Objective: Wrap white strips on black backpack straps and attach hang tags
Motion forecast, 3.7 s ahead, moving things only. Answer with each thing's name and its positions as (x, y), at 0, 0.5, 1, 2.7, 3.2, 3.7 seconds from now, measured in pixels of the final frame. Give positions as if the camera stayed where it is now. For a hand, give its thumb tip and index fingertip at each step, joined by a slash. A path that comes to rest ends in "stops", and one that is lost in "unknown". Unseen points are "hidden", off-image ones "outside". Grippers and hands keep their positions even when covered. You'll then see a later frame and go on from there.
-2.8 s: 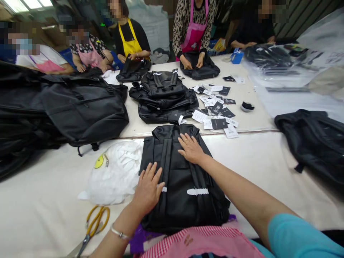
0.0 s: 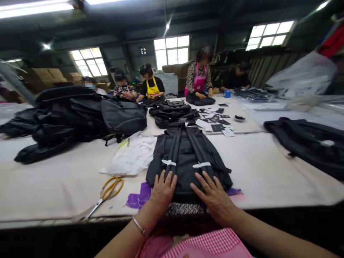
black backpack with white strips on its straps: (187, 161) (187, 160) (186, 156) (207, 155) (205, 158) (199, 160)
left hand: (169, 188)/(177, 178) (170, 185)/(177, 178) (169, 177)/(179, 170) (251, 193)/(254, 195) (179, 166)/(173, 159) (174, 172)/(164, 164)
right hand: (212, 199)/(191, 186) (210, 192)/(199, 179) (212, 189)/(203, 173) unknown

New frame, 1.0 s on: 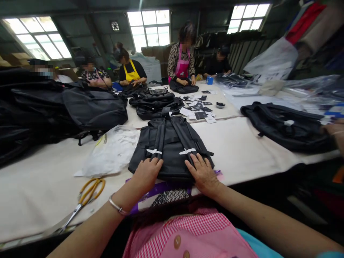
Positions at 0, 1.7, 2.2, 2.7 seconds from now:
black backpack with white strips on its straps: (169, 147) (190, 144) (188, 147) (183, 149)
left hand: (152, 171)/(163, 162) (228, 174)/(230, 175) (163, 158)/(156, 151) (158, 164)/(148, 158)

